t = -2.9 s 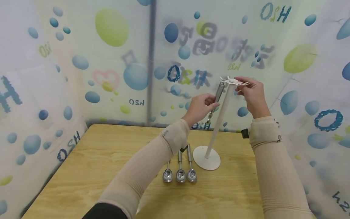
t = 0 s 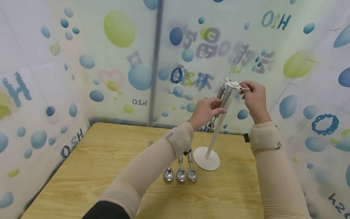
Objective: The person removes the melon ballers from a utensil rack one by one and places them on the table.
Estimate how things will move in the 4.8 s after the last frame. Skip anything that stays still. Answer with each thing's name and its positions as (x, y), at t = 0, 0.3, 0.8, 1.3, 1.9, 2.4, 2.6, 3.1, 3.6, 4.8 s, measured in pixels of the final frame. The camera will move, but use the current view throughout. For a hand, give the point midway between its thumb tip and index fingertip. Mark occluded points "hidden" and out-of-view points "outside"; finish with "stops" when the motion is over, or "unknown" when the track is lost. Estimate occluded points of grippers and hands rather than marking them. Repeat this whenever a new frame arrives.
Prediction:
small steel melon baller: (220, 106) (219, 105) (218, 107) (199, 110) (161, 115) (141, 124) (136, 129) (127, 142) (126, 148) (128, 159)
left hand: (223, 108) (223, 107) (221, 107) (200, 110) (167, 111) (150, 118) (144, 122) (137, 134) (134, 141) (134, 151)

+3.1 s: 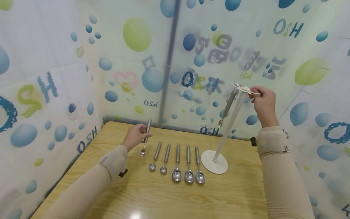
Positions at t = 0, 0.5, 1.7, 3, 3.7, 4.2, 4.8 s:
small steel melon baller: (147, 136) (143, 143) (143, 154) (151, 148) stops
small steel melon baller: (227, 108) (227, 108) (227, 108) (227, 108) (227, 108) (227, 108) (236, 111)
left hand: (148, 133) (145, 140) (144, 150) (149, 135) (190, 114) (215, 108) (234, 108)
right hand: (248, 88) (248, 89) (248, 89) (247, 88) (247, 88) (244, 87) (240, 87)

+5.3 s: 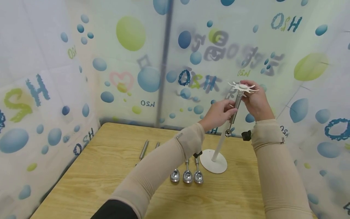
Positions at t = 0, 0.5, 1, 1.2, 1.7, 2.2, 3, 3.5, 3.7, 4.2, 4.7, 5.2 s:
small steel melon baller: (235, 112) (232, 113) (231, 113) (230, 112) (230, 111) (220, 112) (200, 119) (193, 121) (188, 122) (173, 125) (158, 130) (143, 134)
left hand: (235, 108) (234, 109) (233, 109) (233, 108) (233, 107) (221, 109) (201, 115) (194, 117) (189, 118) (174, 120) (157, 124) (143, 126)
right hand: (239, 82) (255, 81) (249, 88) stops

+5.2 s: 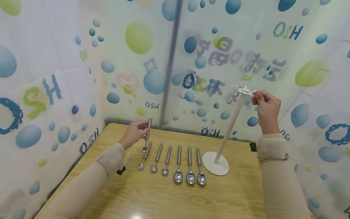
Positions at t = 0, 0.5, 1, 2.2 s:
small steel melon baller: (148, 134) (140, 143) (136, 151) (134, 153)
left hand: (148, 126) (139, 135) (137, 143) (135, 146)

